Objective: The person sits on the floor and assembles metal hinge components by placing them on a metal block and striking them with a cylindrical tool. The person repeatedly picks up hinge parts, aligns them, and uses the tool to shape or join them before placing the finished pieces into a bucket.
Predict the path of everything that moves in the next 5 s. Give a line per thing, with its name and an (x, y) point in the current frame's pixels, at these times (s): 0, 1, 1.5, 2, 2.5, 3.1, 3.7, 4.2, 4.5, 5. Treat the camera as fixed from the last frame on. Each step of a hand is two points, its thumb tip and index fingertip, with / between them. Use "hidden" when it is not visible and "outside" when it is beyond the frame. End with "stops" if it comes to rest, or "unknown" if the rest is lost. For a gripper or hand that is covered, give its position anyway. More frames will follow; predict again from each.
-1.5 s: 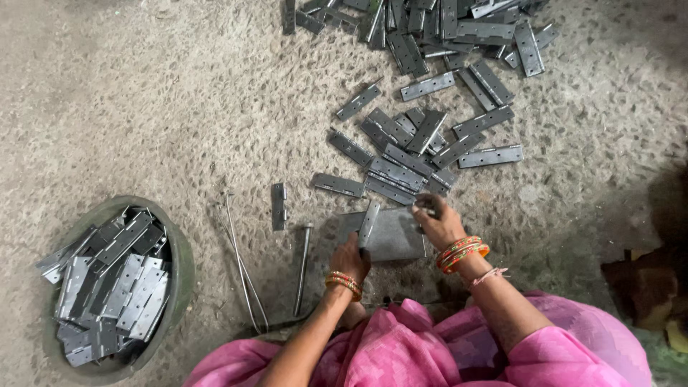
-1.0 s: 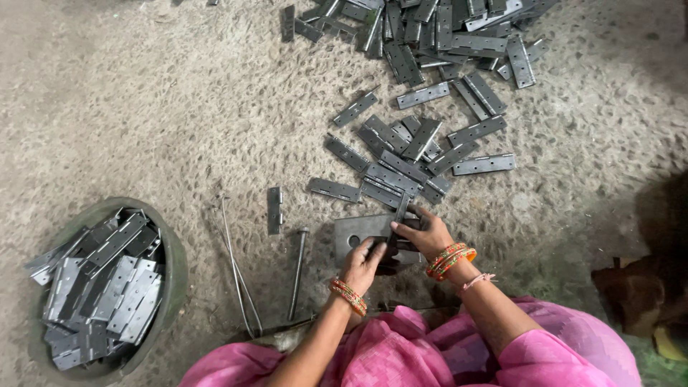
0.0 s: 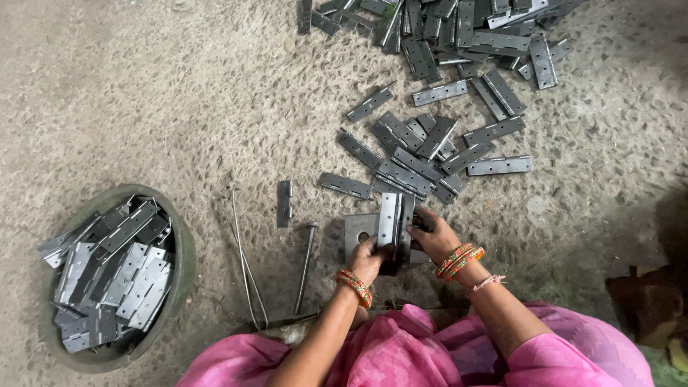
steel butt hinge: (396, 226) (378, 214) (383, 211) (392, 240) (407, 239) (407, 242) (406, 242) (405, 241) (407, 245) (409, 252)
steel butt hinge: (344, 185) (344, 185) (344, 185) (344, 185) (344, 185) (351, 187) (331, 182) (362, 217) (412, 225) (401, 219)
left hand: (393, 244)/(394, 238) (371, 238)/(375, 235) (381, 239)/(384, 233) (381, 248)/(382, 234) (398, 235)/(391, 227) (348, 186)/(351, 173) (334, 186)/(328, 189) (360, 231)/(351, 222) (409, 249)/(393, 242) (385, 236)/(392, 238)
right hand: (409, 229)/(412, 212) (410, 225)/(405, 217) (395, 230)/(394, 228) (404, 242)/(397, 230) (413, 236)/(426, 216) (420, 228)/(420, 216) (420, 218)/(420, 203) (415, 221)/(416, 208) (405, 225)/(416, 224) (410, 216)/(412, 211)

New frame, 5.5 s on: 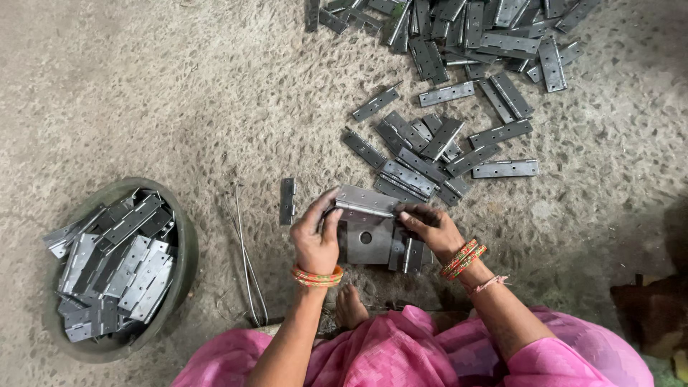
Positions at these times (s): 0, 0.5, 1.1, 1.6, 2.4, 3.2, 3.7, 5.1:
steel butt hinge: (369, 205) (366, 220) (398, 239) hidden hidden hidden hidden hidden
steel butt hinge: (410, 177) (410, 177) (410, 177) (414, 181) (333, 173) (405, 222) (402, 233) (396, 241)
steel butt hinge: (397, 190) (397, 190) (397, 190) (397, 190) (397, 190) (397, 190) (397, 190) (411, 196)
stack of steel hinges: hidden hidden hidden (401, 247) (398, 245) (409, 257) (412, 261) (397, 250)
left hand: (339, 212)/(332, 192) (345, 220)/(353, 198) (391, 216)/(393, 210) (403, 177)/(409, 167) (341, 192)/(331, 188) (393, 238)/(393, 232) (381, 235)/(377, 230) (379, 203)/(387, 191)
right hand: (407, 218)/(400, 212) (416, 217)/(417, 208) (417, 250)/(422, 233) (414, 245)/(415, 225) (413, 239)/(413, 222) (402, 228)/(402, 220) (410, 236)/(408, 231) (406, 245)/(411, 222)

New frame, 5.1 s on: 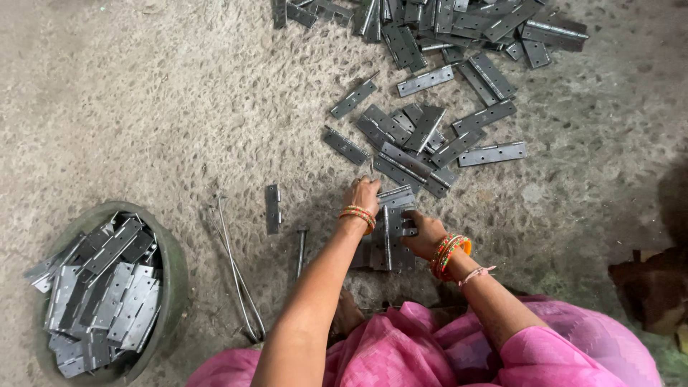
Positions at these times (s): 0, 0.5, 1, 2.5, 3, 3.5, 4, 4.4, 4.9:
steel butt hinge: (392, 198) (319, 183) (333, 226) hidden hidden hidden hidden hidden hidden
steel butt hinge: (405, 163) (405, 163) (405, 163) (411, 166) (382, 172) (388, 231) hidden hidden hidden
stack of steel hinges: (392, 245) (393, 241) (392, 240) (392, 242) (389, 237) (399, 230) (405, 219) (430, 216) (436, 221)
left hand: (370, 199)/(377, 185) (329, 188)/(319, 175) (341, 224)/(342, 224) (403, 159)/(406, 147) (366, 178)/(365, 168) (386, 237)/(375, 226) (399, 224)/(383, 217) (425, 235)/(412, 220) (440, 245)/(422, 234)
right hand: (401, 239)/(404, 214) (401, 238)/(404, 214) (403, 236)/(405, 213) (410, 231)/(409, 206) (409, 225)/(409, 203) (416, 216)/(416, 198) (418, 206)/(421, 218) (414, 217)/(442, 230) (427, 228)/(456, 228)

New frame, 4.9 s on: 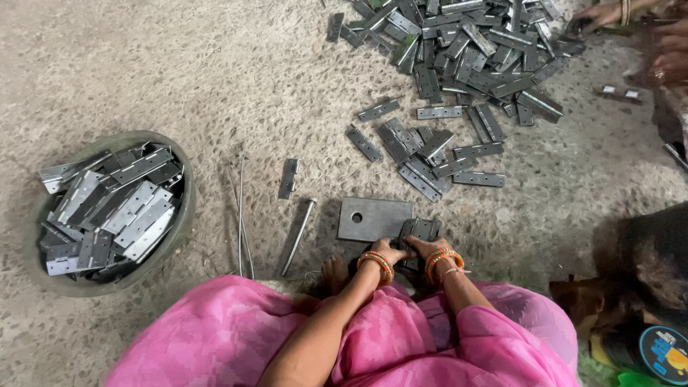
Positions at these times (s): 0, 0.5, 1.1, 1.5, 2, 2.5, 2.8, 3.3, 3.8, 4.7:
stack of steel hinges: (417, 234) (403, 209) (397, 224) (405, 218) (406, 219) (402, 220) (397, 220) (402, 221) (403, 222) (407, 217)
long steel bolt: (299, 236) (299, 236) (299, 236) (305, 227) (307, 224) (339, 167) (394, 235) (381, 211) (392, 206) (381, 208)
left hand: (416, 254)/(402, 244) (392, 229)/(382, 205) (382, 238)/(383, 209) (300, 239)/(297, 227) (301, 247)/(297, 242) (336, 199)/(335, 198) (380, 252)/(379, 242) (370, 233)/(367, 225) (377, 235)/(374, 221) (373, 231)/(371, 221)
right hand: (408, 237)/(431, 246) (388, 224)/(404, 205) (383, 232)/(390, 211) (390, 224)/(396, 210) (390, 225)/(399, 212) (387, 227)/(395, 214) (386, 230)/(396, 209) (387, 229)/(394, 213) (390, 228)/(394, 211) (393, 226)/(397, 210)

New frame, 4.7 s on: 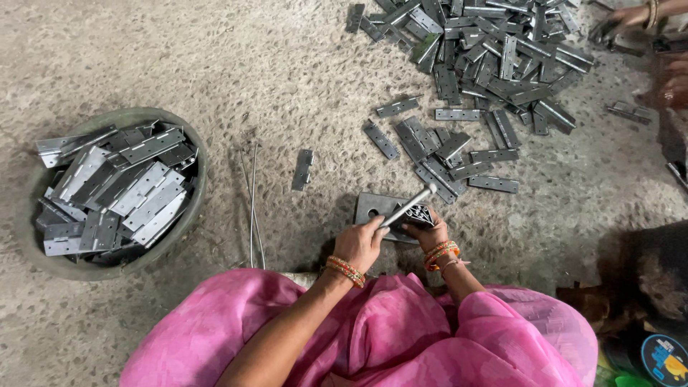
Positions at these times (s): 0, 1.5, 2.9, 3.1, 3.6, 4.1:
stack of steel hinges: (416, 216) (419, 214) (382, 229) (381, 222) (574, 232) outside
long steel bolt: (404, 207) (317, 199) (312, 207) stops
left hand: (387, 228)/(384, 219) (320, 215)/(316, 215) (382, 228)/(364, 217) (364, 216)/(360, 220) (326, 220)/(332, 233) (326, 225)/(332, 238)
right hand: (401, 224)/(406, 208) (410, 216)/(416, 205) (388, 213)/(396, 229) (393, 211)/(393, 216) (600, 230)/(583, 222) outside

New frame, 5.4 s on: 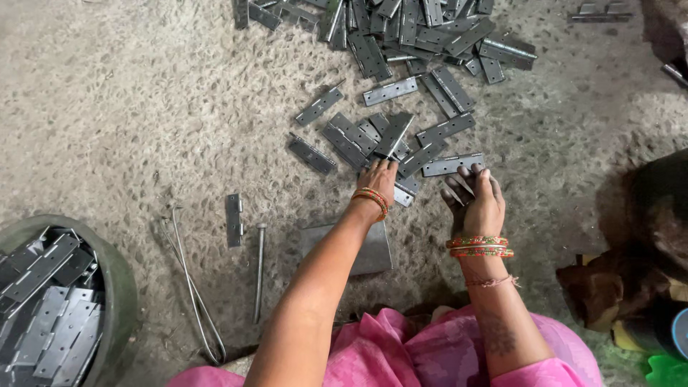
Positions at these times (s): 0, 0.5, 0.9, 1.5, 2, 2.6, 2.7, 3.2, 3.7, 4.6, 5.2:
steel butt hinge: (401, 190) (391, 193) (386, 195) (461, 182) (459, 186) (453, 186) (452, 186) (442, 188) (442, 201) (433, 208) (398, 240)
steel butt hinge: (348, 141) (348, 141) (348, 141) (347, 146) (347, 150) (343, 157) (339, 158) (369, 131) (456, 185) (444, 186) (389, 223)
steel butt hinge: hidden hidden hidden hidden hidden (365, 161) (365, 161) (365, 161) (360, 160) (361, 171) (363, 228)
left hand: (387, 178)/(392, 168) (377, 181)/(381, 171) (374, 186)/(373, 179) (376, 131)/(376, 120) (345, 139)/(349, 134) (342, 140)/(343, 138) (337, 140)/(340, 141) (359, 131)/(356, 123) (351, 144)/(342, 133) (347, 160)/(339, 156) (362, 196)/(360, 186)
right hand: (488, 172)/(474, 167) (478, 171)/(465, 167) (476, 172)/(463, 168) (459, 170)/(459, 168) (453, 181)/(456, 180) (451, 185)/(456, 182) (450, 186)/(452, 183) (442, 175)/(441, 175) (451, 176)/(452, 173) (438, 181)/(440, 179) (406, 191)/(384, 212)

